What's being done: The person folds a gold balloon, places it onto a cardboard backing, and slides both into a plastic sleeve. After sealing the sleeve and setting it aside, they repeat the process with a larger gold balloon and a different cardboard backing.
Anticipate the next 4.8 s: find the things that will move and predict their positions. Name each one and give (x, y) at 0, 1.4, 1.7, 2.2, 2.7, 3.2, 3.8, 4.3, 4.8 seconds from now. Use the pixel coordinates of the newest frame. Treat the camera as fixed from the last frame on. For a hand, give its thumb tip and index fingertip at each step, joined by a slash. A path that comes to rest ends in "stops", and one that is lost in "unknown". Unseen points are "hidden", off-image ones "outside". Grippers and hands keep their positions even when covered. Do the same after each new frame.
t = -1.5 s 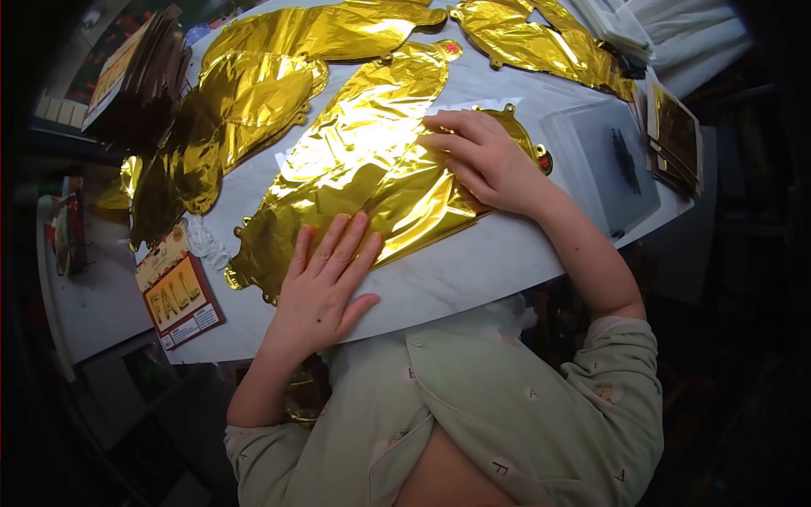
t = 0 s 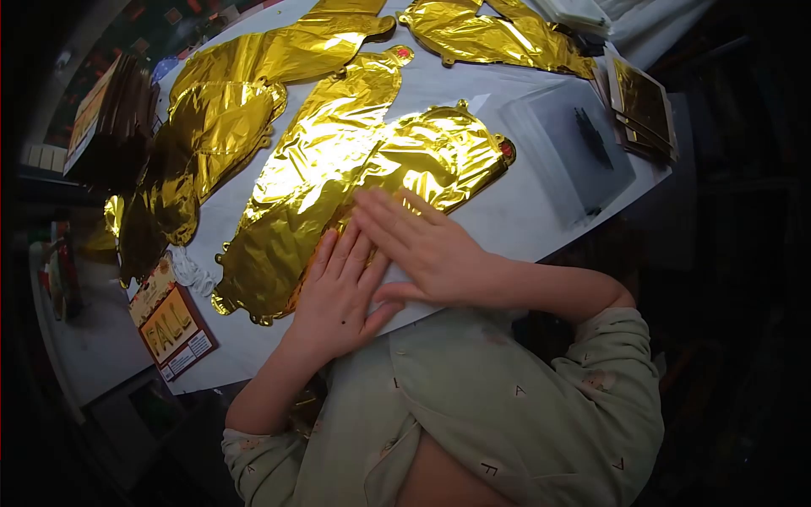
gold foil balloon: (355, 184) (319, 210) (318, 213) (323, 216) (329, 208) (330, 202) (325, 210) (327, 224) (335, 224)
left hand: (398, 303)/(385, 239) (392, 308)/(380, 237) (332, 326)/(289, 279) (297, 295)/(260, 268) (387, 299)/(357, 233) (389, 293)/(359, 233) stops
right hand: (378, 294)/(358, 212) (417, 219)/(379, 182) (418, 218)/(379, 178) (416, 219)/(379, 178) (413, 221)/(380, 181) (412, 208)/(379, 156) (322, 117)/(309, 111) (382, 203)/(357, 186) (388, 208)/(352, 164)

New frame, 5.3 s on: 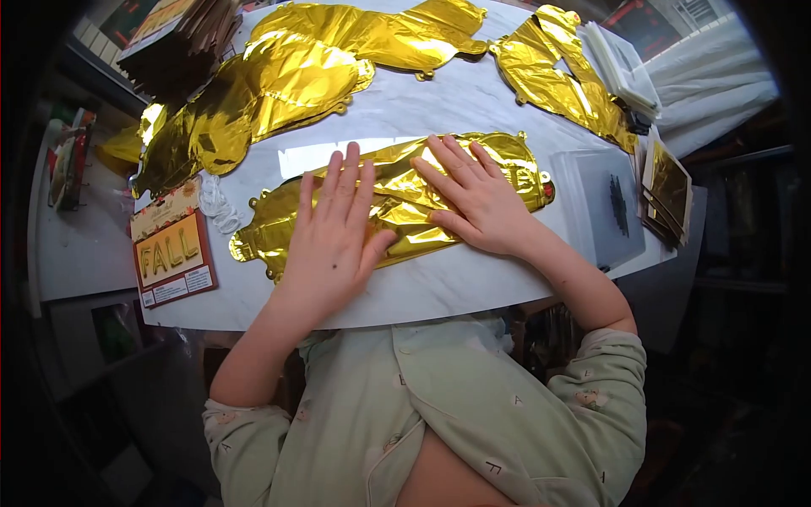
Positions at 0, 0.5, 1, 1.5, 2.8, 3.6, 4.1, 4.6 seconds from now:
gold foil balloon: (393, 203) (396, 205) (398, 203) (399, 205) (384, 206) (422, 188) (446, 189) (455, 189)
FALL printed cardboard backing: (172, 245) (172, 245) (172, 245) (172, 245) (153, 304) (380, 231) (384, 217) (382, 219)
left hand: (390, 238)/(371, 166) (374, 224)/(357, 170) (370, 223)/(360, 168) unknown

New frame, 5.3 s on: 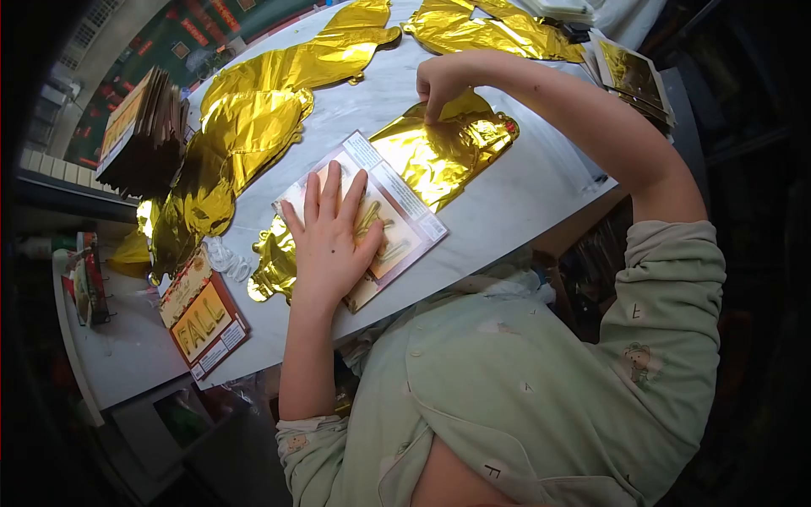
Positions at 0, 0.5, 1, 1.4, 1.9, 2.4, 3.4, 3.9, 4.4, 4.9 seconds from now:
gold foil balloon: (418, 171) (348, 214) (337, 228) (335, 228) (332, 227) (338, 230) (333, 234) (273, 260) (284, 258) (294, 257)
FALL printed cardboard backing: (362, 222) (386, 250) (384, 259) (385, 258) (382, 262) (385, 261) (172, 286) (349, 214) (362, 204) (358, 204)
left hand: (376, 224)/(360, 176) (370, 238)/(365, 211) (374, 248)/(362, 212) (364, 268)/(353, 229) (372, 262)/(350, 218) (371, 263)/(352, 222) (246, 361)/(221, 329) (387, 302)/(339, 235) unknown
right hand: (429, 127)/(437, 108) (212, 167)/(250, 173) (381, 195)/(365, 149) unknown

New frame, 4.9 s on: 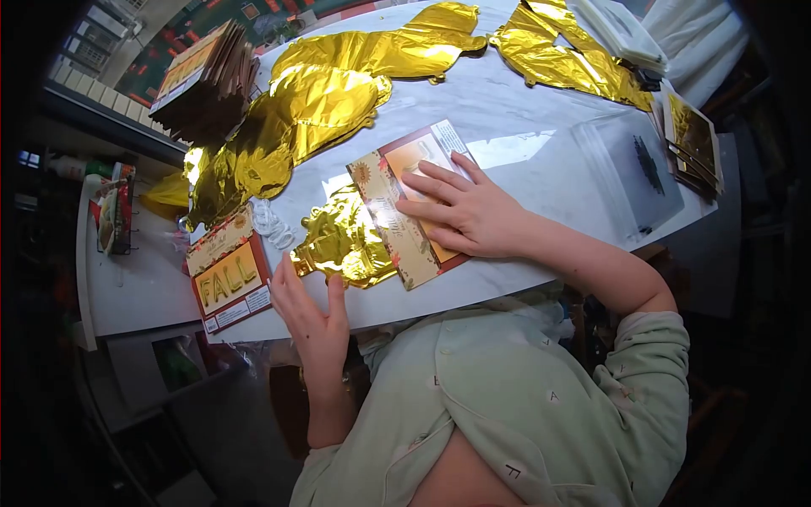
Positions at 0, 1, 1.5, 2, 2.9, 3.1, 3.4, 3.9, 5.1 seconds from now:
gold foil balloon: (345, 238) (353, 233) (339, 235) (406, 204) (413, 209) (415, 211) (420, 209) (426, 206) (437, 275)
FALL printed cardboard backing: (422, 203) (420, 203) (421, 202) (424, 202) (426, 202) (432, 204) (507, 198) (539, 175) (539, 175)
left hand: (342, 281)/(291, 252) (376, 264)/(353, 246) (362, 258)/(343, 258) (389, 236)/(381, 213) (408, 230)/(393, 176) (409, 231)/(394, 177) (409, 232)/(396, 178) (403, 237)/(394, 182) (401, 329)/(414, 307)
right hand: (432, 232)/(402, 205) (431, 232)/(404, 204) (434, 231)/(406, 204) (446, 239)/(426, 218) (439, 242)/(449, 222) (446, 243)/(455, 224) (519, 218)/(500, 191) (433, 306)/(415, 237) (494, 310)/(478, 291)

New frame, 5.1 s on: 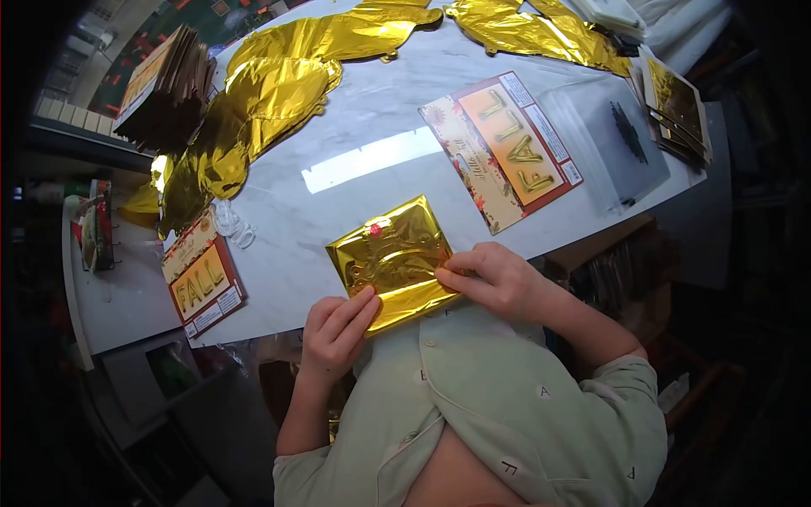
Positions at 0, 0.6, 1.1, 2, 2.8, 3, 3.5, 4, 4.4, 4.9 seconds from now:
gold foil balloon: (395, 264) (423, 249) (607, 191) (609, 187) (579, 179) (560, 180) (412, 206) (404, 208) (406, 207) (418, 205)
FALL printed cardboard backing: (502, 150) (502, 150) (498, 145) (412, 200) stops
small white string bundle: hidden hidden hidden hidden (286, 261) (384, 207) hidden hidden hidden hidden
left hand: (366, 321)/(375, 298) (340, 236)/(363, 233) (520, 252)/(520, 197) (447, 136)/(446, 113) (280, 274)/(271, 276) (374, 222)/(365, 218) (388, 228)/(363, 170) (413, 220)/(379, 170) (420, 219)/(384, 165) (427, 220)/(392, 164)
right hand: (463, 296)/(441, 277) (481, 225)/(464, 216) (649, 196)/(644, 189) (656, 198)/(648, 180) (629, 180)/(620, 162) (606, 172)/(600, 168) (438, 165)/(438, 176) (429, 186)/(433, 144) (418, 211)/(405, 153) (426, 136)/(424, 128)

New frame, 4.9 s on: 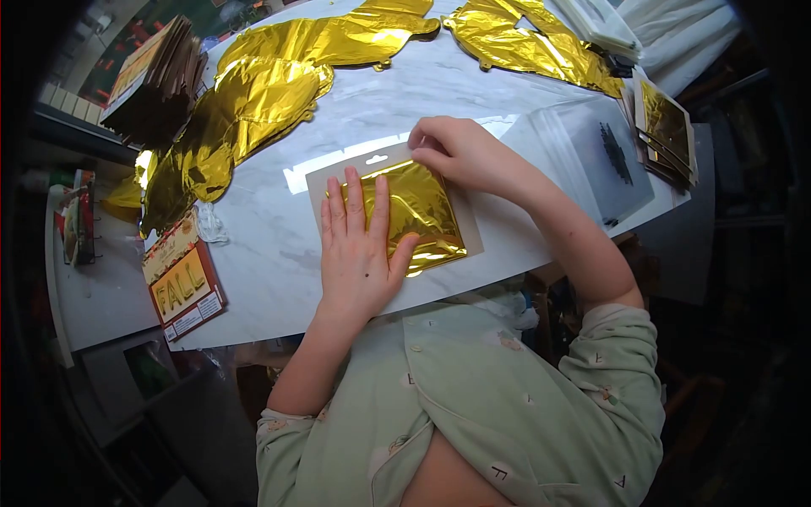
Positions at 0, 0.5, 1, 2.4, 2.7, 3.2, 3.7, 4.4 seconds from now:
gold foil balloon: (403, 219) hidden hidden (402, 223) (406, 222) (405, 214) (405, 260) (398, 265)
FALL printed cardboard backing: (394, 213) (394, 213) (394, 213) (394, 213) (394, 213) (392, 205) (394, 245) (394, 254)
right hand: (415, 150)/(413, 141) (417, 160)/(420, 161) (423, 160)/(419, 140) (442, 190)/(429, 152) (444, 190)/(431, 151) (417, 240)/(431, 162) (416, 281)/(433, 206) (595, 180)/(609, 161)

